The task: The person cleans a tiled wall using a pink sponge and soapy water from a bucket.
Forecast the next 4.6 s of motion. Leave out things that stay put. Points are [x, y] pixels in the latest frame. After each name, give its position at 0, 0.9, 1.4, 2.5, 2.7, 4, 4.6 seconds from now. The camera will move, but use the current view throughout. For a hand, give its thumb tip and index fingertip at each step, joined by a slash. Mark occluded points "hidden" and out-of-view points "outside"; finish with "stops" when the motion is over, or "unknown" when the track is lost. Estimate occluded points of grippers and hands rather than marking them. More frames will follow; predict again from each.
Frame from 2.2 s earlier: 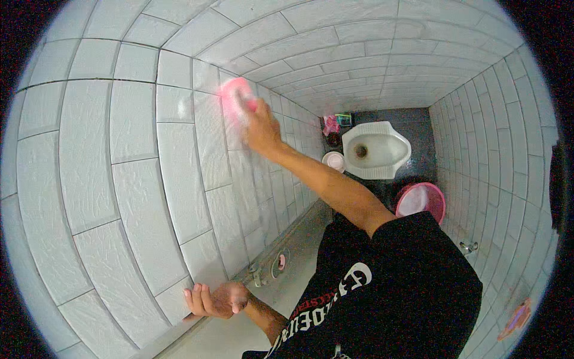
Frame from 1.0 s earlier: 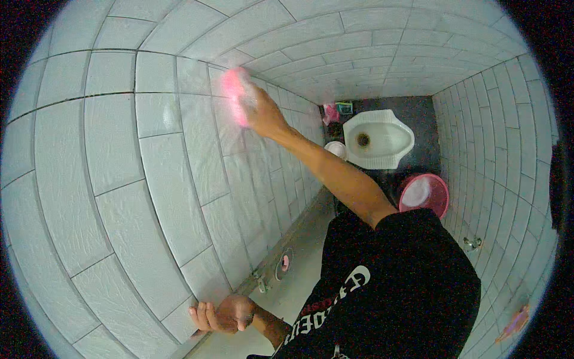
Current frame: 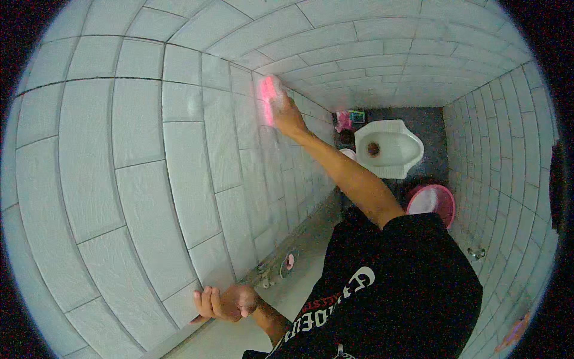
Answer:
pink scrubbing sponge with handle: [271, 99] [237, 133] [279, 162] [265, 221] [294, 193] [298, 138] [286, 130]
left hand: [245, 316]/[211, 290] [247, 317]/[203, 297] [242, 313]/[198, 291] [233, 313]/[196, 287] [236, 311]/[198, 285] [237, 321]/[202, 294] unknown
right hand: [266, 101]/[273, 82] [240, 152]/[240, 130] [278, 178]/[278, 160] [273, 238]/[271, 218] [287, 189]/[296, 176] [292, 133]/[304, 128] [282, 125]/[286, 112]

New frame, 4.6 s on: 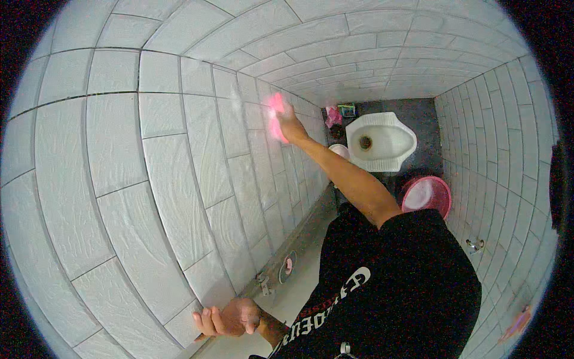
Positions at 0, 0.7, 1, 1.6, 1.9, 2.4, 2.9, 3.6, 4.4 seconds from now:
pink scrubbing sponge with handle: [279, 117] [282, 106] [245, 105] [283, 109] [275, 103] [250, 157] [281, 151] [278, 172] [303, 196]
right hand: [275, 111]/[279, 97] [279, 111]/[284, 97] [246, 113]/[250, 95] [282, 110]/[285, 104] [274, 108]/[280, 92] [255, 170]/[256, 148] [279, 154]/[285, 138] [281, 180]/[283, 159] [303, 209]/[305, 189]

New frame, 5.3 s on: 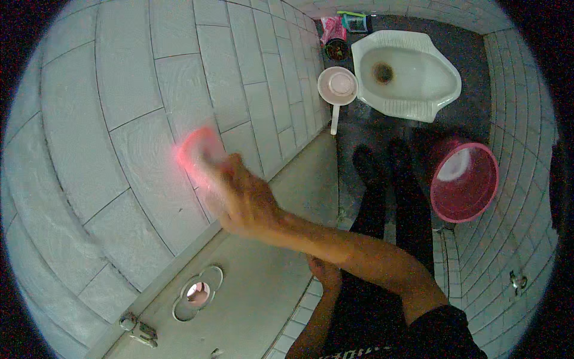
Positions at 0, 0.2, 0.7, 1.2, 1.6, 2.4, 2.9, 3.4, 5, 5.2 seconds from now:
pink scrubbing sponge with handle: [205, 165] [226, 193] [180, 200] [185, 108] [269, 144] [451, 202] [468, 186] [477, 183] [463, 145] [447, 136]
left hand: [324, 249]/[319, 244] [333, 255]/[325, 248] [337, 247]/[328, 241] [320, 244]/[315, 238] [336, 224]/[331, 218] [384, 190]/[379, 183] [430, 140]/[427, 125] [417, 162]/[423, 145] [388, 149]/[400, 129] [387, 151]/[400, 133]
right hand: [215, 192]/[211, 150] [232, 216]/[222, 178] [206, 223]/[175, 198] [188, 143]/[177, 97] [269, 167]/[267, 136] [450, 181]/[455, 172] [462, 189]/[471, 176] [473, 192]/[482, 172] [466, 138]/[461, 137] [447, 134]/[444, 134]

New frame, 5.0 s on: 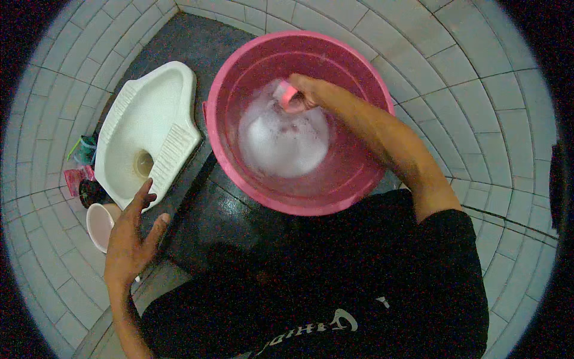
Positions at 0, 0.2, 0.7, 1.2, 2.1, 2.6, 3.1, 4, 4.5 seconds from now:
pink scrubbing sponge with handle: [288, 93] [254, 110] [283, 156] [291, 138] [307, 80] hidden hidden hidden hidden
left hand: [163, 218]/[148, 181] [166, 222]/[155, 184] [173, 223]/[159, 189] [172, 232]/[157, 196] [258, 224]/[261, 214] [258, 124]/[254, 109] [127, 188]/[119, 179] [122, 119]/[112, 114] [102, 162]/[93, 159]
right hand: [280, 85]/[275, 92] [250, 110]/[249, 115] [271, 141]/[268, 139] [286, 143]/[278, 136] [290, 70]/[286, 81] unknown

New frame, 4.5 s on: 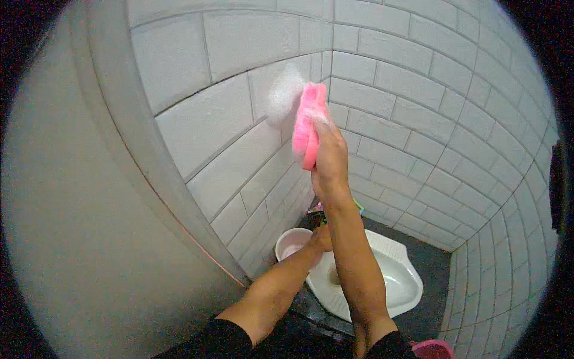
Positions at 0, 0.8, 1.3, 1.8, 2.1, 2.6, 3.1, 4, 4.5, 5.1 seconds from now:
pink scrubbing sponge with handle: [309, 125] [302, 93] [309, 116] [266, 101] [302, 107] [205, 146] [281, 108] [324, 133] [290, 65] [324, 127]
left hand: [347, 240]/[347, 227] [307, 272]/[305, 262] [315, 271]/[310, 254] [304, 276]/[304, 259] [306, 275]/[306, 258] [298, 274]/[300, 262] [302, 274]/[300, 261] [307, 270]/[306, 251] [317, 270]/[313, 248] [332, 271]/[326, 247]
right hand: [317, 119]/[315, 110] [311, 102]/[317, 84] [302, 128]/[320, 102] [264, 135]/[275, 94] [294, 128]/[310, 95] [221, 179]/[215, 130] [272, 136]/[289, 94] [321, 129]/[328, 118] [291, 93]/[301, 67] [322, 129]/[332, 116]

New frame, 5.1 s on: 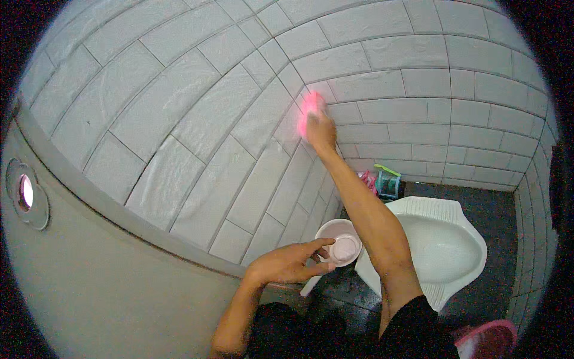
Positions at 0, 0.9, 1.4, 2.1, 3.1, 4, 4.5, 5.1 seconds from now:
pink scrubbing sponge with handle: [311, 115] [185, 153] [196, 129] [229, 139] [239, 176] [281, 169] [291, 179] [282, 222]
left hand: [332, 269]/[333, 242] [335, 284]/[332, 267] [333, 286]/[332, 265] [340, 297]/[345, 267] [343, 305]/[347, 276] [347, 318]/[342, 300] [349, 321]/[342, 303] [351, 325]/[347, 302]
right hand: [310, 118]/[315, 100] [216, 180]/[195, 152] [211, 157]/[199, 126] [241, 179]/[223, 158] [260, 195]/[248, 184] [279, 196]/[276, 173] [291, 202]/[284, 182] [294, 230]/[288, 223]

